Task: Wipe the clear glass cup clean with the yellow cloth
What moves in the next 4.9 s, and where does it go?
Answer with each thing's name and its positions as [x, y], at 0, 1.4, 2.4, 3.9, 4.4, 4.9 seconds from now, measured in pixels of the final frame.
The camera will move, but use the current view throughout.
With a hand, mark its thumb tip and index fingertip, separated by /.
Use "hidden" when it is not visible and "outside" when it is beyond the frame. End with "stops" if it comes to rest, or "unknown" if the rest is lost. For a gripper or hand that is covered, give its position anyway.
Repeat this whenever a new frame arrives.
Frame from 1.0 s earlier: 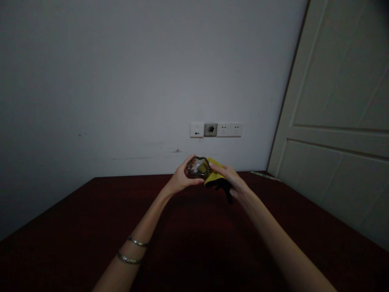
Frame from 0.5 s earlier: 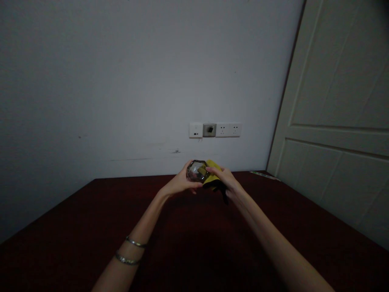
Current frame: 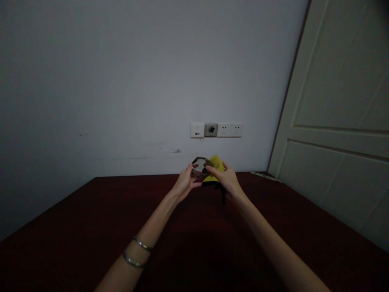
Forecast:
clear faceted glass cup: [202, 169] [200, 171] [197, 176] [192, 176] [190, 174] [187, 173]
yellow cloth: [215, 170] [214, 169] [202, 171] [199, 170] stops
left hand: [192, 164]/[200, 165] [188, 165]/[202, 162] [207, 191]/[202, 162] [200, 188]/[194, 159] stops
right hand: [206, 166]/[211, 162] [200, 182]/[206, 149] [203, 171]/[198, 168] [190, 170]/[190, 157] [190, 172]/[190, 157] [188, 175]/[186, 160]

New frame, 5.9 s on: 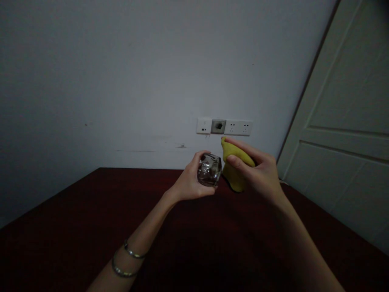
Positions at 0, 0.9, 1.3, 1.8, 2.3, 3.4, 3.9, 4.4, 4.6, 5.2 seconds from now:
clear faceted glass cup: [209, 170] [207, 171] [206, 171] [204, 167] [203, 163] [203, 164] [207, 170] [204, 165] [212, 167] [209, 166]
yellow cloth: [236, 164] [223, 164] [219, 163] [220, 165] [219, 162] [219, 164] [221, 164] [220, 165] [229, 164] [229, 164]
left hand: [217, 189]/[211, 155] [221, 186]/[214, 150] [216, 183]/[210, 151] [218, 183]/[208, 153] [218, 179]/[209, 152] [215, 180]/[209, 154] [217, 186]/[214, 156] [218, 184]/[213, 153] [223, 185]/[213, 152] [226, 186]/[218, 157]
right hand: [226, 157]/[225, 140] [210, 170]/[208, 147] [209, 163]/[210, 145] [209, 169]/[208, 148] [207, 165]/[209, 146] [209, 166]/[209, 147] [210, 168]/[208, 149] [209, 174]/[206, 153] [220, 159]/[217, 141] [218, 163]/[215, 145]

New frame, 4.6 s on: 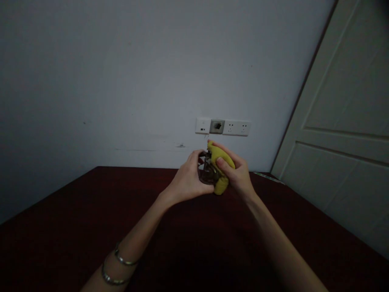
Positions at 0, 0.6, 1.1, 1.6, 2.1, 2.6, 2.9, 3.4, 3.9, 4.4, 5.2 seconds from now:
clear faceted glass cup: [207, 168] [204, 167] [203, 166] [209, 165] [205, 166] [204, 162] [203, 161] [212, 165] [205, 166] [203, 166] [202, 171]
yellow cloth: [221, 165] [222, 166] [222, 164] [227, 165] [242, 169] [221, 173] [218, 170] [232, 174] [229, 177] [226, 166] [215, 172]
left hand: [217, 185]/[209, 154] [219, 186]/[212, 159] [221, 185]/[212, 157] [224, 184]/[213, 157] [219, 186]/[209, 160] [217, 177]/[212, 158] [220, 176]/[212, 160] [206, 197]/[202, 145] [211, 193]/[207, 155] [213, 185]/[204, 154] [209, 189]/[208, 153]
right hand: [213, 161]/[211, 144] [211, 165]/[209, 148] [211, 168]/[209, 149] [221, 159]/[216, 143] [232, 157]/[231, 142] [207, 188]/[208, 148] [207, 181]/[206, 150] [211, 183]/[213, 154] [210, 185]/[206, 156] [218, 161]/[227, 148] [209, 165]/[205, 151]

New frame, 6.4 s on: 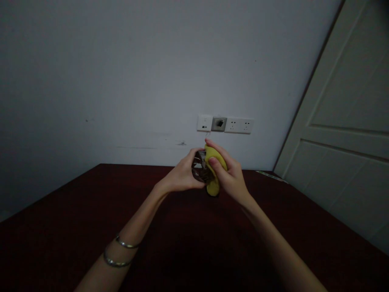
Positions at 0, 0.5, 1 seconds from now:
yellow cloth: [215, 167] [211, 165] [207, 164]
right hand: [210, 159]/[205, 143] [206, 164]/[204, 144] [202, 165]/[199, 147]

